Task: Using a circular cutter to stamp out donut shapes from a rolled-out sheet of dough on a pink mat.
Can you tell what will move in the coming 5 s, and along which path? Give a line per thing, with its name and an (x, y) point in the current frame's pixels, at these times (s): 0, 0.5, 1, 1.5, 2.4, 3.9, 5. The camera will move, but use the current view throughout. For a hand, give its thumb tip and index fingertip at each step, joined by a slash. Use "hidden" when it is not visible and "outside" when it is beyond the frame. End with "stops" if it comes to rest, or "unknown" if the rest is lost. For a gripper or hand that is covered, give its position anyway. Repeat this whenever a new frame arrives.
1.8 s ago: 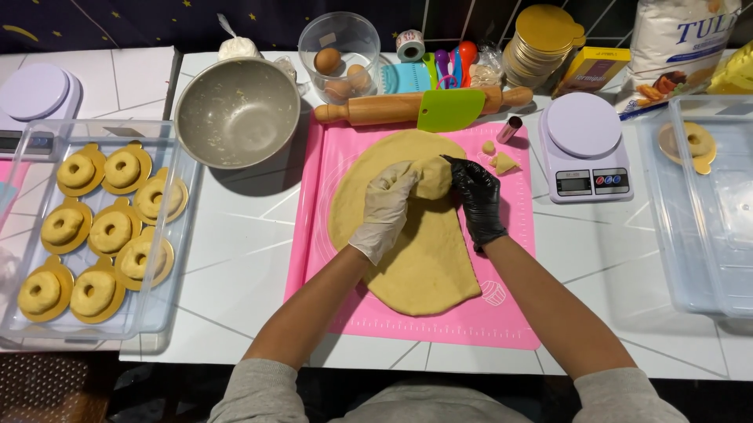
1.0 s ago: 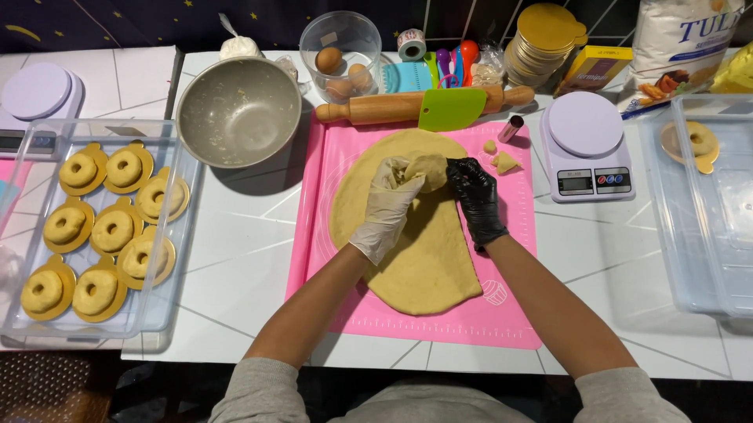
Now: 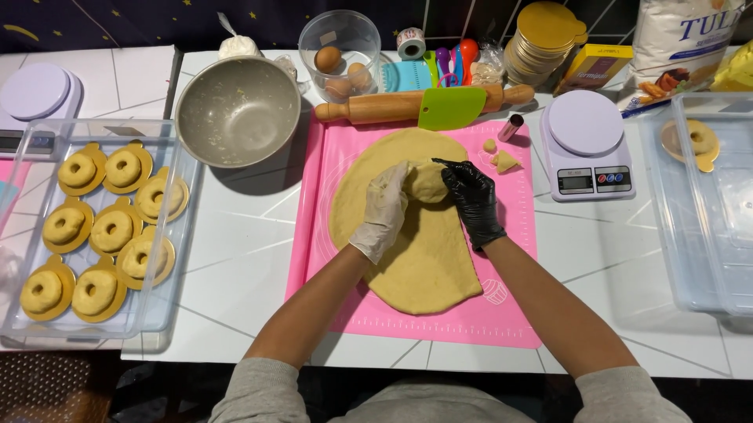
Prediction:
left hand: (412, 168)/(412, 168) (418, 164)/(418, 165) (418, 164)/(418, 160) (434, 171)/(421, 158) (420, 166)/(419, 162) (430, 171)/(423, 167) (428, 161)/(425, 156)
right hand: (436, 169)/(438, 165) (435, 170)/(439, 167) (446, 163)/(447, 155) (445, 166)/(448, 168) (447, 164)/(447, 174) (441, 170)/(442, 170) (441, 166)/(451, 149)

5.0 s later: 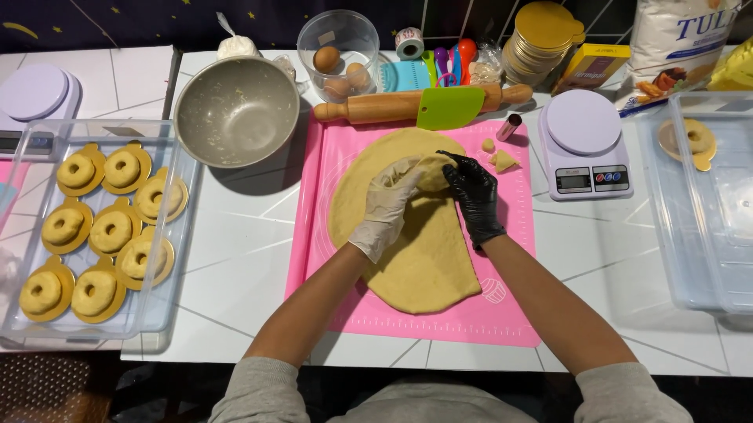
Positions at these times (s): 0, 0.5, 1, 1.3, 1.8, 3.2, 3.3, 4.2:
small round piece of dough: (432, 174) (400, 198) (396, 203) (400, 203) (399, 202) (476, 202) stops
left hand: (426, 163)/(423, 158) (377, 155)/(422, 154) (377, 159)/(429, 159) (376, 158)/(432, 159) (375, 168)/(435, 164) (369, 138)/(417, 132) (370, 138)/(416, 134) (378, 145)/(420, 146)
right hand: (439, 167)/(448, 150) (408, 194)/(412, 166) (390, 251)/(394, 203) (390, 253)/(385, 208) (388, 249)/(390, 203) (481, 194)/(487, 182) (483, 199)/(487, 187) (544, 61)/(538, 32)

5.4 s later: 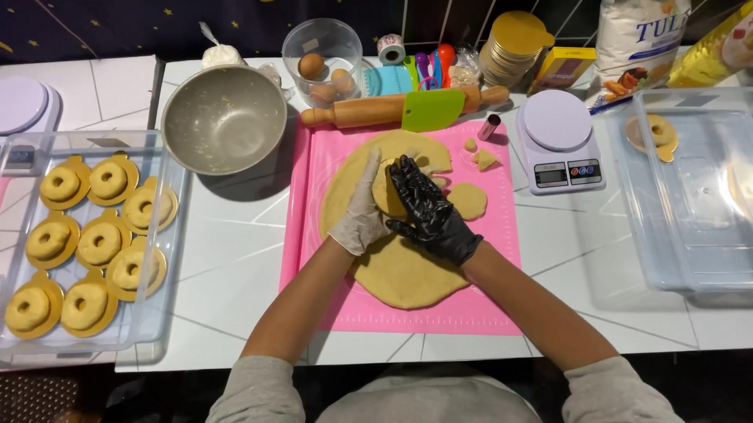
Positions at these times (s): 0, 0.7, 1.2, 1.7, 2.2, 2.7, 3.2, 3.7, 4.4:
small round piece of dough: (468, 201) (464, 205) (412, 205) (410, 197) (404, 188) (409, 195) (424, 195) stops
round gold cardboard base with tab: (397, 188) (380, 179) (406, 203) (407, 198) (400, 186) (407, 197) (423, 196) stops
left hand: (382, 144)/(411, 147) (355, 151)/(413, 157) (387, 155)/(430, 173) (409, 160)/(431, 171) (383, 155)/(426, 152) (383, 162)/(432, 170) (416, 168)/(415, 169) stops
right hand: (392, 220)/(391, 177) (468, 199)/(468, 183) (416, 192)/(413, 178) (424, 190)/(431, 160) (401, 245)/(398, 194) (424, 204)/(421, 186) (441, 187)/(445, 174) (439, 190)/(441, 172) (445, 182)/(441, 174)

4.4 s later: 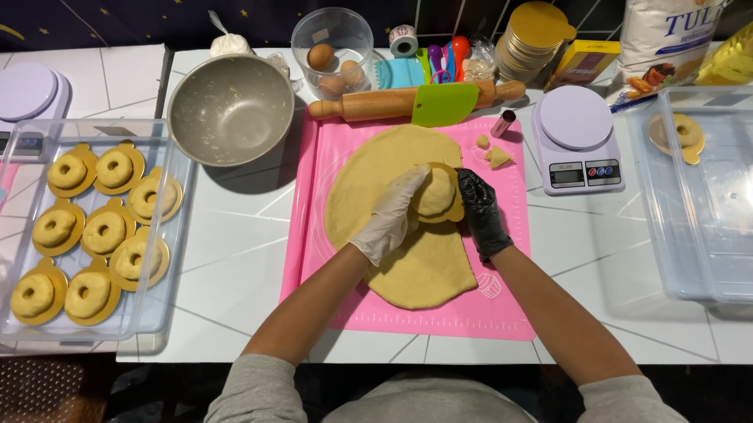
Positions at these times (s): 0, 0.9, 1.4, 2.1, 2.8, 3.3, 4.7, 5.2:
small round piece of dough: (435, 192) (426, 181) (425, 173) (441, 189) (442, 191) (441, 198) (445, 192) (437, 188)
round gold cardboard base with tab: (437, 194) (429, 181) (427, 175) (443, 189) (443, 189) (442, 197) (445, 191) (436, 187)
left hand: (430, 164)/(424, 166) (412, 158)/(407, 172) (410, 166)/(413, 163) (428, 166)/(428, 166) (431, 166)/(433, 161) (441, 174)/(442, 170) (429, 174)/(424, 165) (432, 166)/(421, 159)
right hand: (456, 179)/(452, 171) (445, 181)/(453, 159) (462, 175)/(461, 163) (466, 183)/(469, 168) (466, 189)/(465, 173) (452, 174)/(456, 175) (457, 170)/(458, 158) (453, 175)/(456, 158)

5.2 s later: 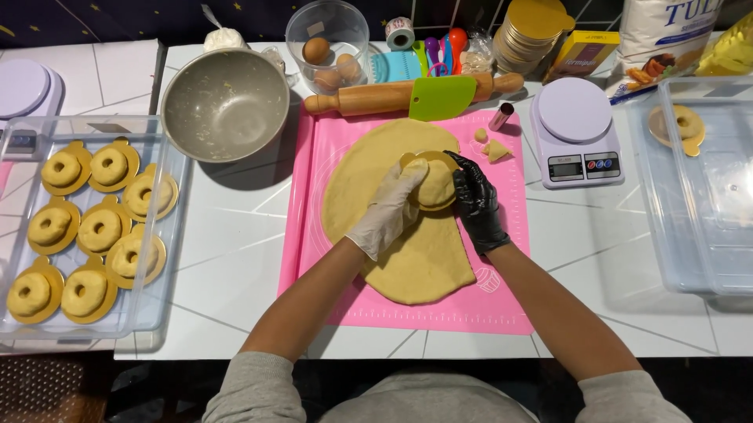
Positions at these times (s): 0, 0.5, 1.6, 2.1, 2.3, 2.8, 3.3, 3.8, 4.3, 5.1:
small round piece of dough: (434, 182) (442, 191) (441, 185) (442, 188) (442, 191) (435, 184) (429, 181) (419, 181) (406, 180) (404, 181)
round gold cardboard base with tab: (433, 181) (442, 189) (441, 185) (441, 188) (441, 191) (434, 185) (429, 185) (419, 186) (406, 185) (403, 184)
small metal tube cutter: (500, 116) (500, 116) (500, 116) (500, 116) (500, 116) (500, 116) (500, 116) (500, 116) (497, 118) (415, 185)
left hand: (429, 160)/(417, 153) (437, 182)/(428, 174) (431, 165)/(426, 160) (433, 169)/(424, 170) (436, 174)/(427, 162) (432, 164)/(422, 166) (408, 156)/(418, 149) (386, 146)/(420, 157) (381, 149)/(423, 149) (381, 147)/(424, 147)
right hand: (451, 169)/(453, 152) (458, 173)/(458, 162) (464, 169)/(462, 161) (462, 165)/(452, 154) (453, 171)/(452, 156) (442, 174)/(445, 156) (453, 170)/(451, 154) (445, 171)/(446, 155) (491, 117)/(494, 101) (416, 190)/(419, 175)

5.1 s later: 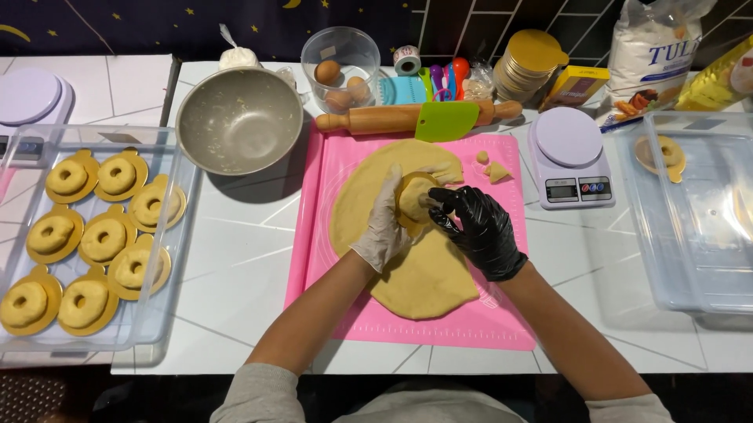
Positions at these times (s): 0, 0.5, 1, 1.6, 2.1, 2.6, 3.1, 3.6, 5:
left hand: (396, 165)/(436, 166) (397, 164)/(442, 163) (398, 167)/(438, 160) (410, 148)/(440, 169) (405, 158)/(439, 161) (398, 164)/(438, 158) stops
right hand: (430, 206)/(432, 192) (430, 210)/(423, 192) (422, 208)/(425, 189) (432, 212)/(438, 201) (432, 214)/(436, 198) (427, 211)/(432, 197) (419, 213)/(424, 189) (427, 210)/(430, 189) (431, 213)/(444, 204)

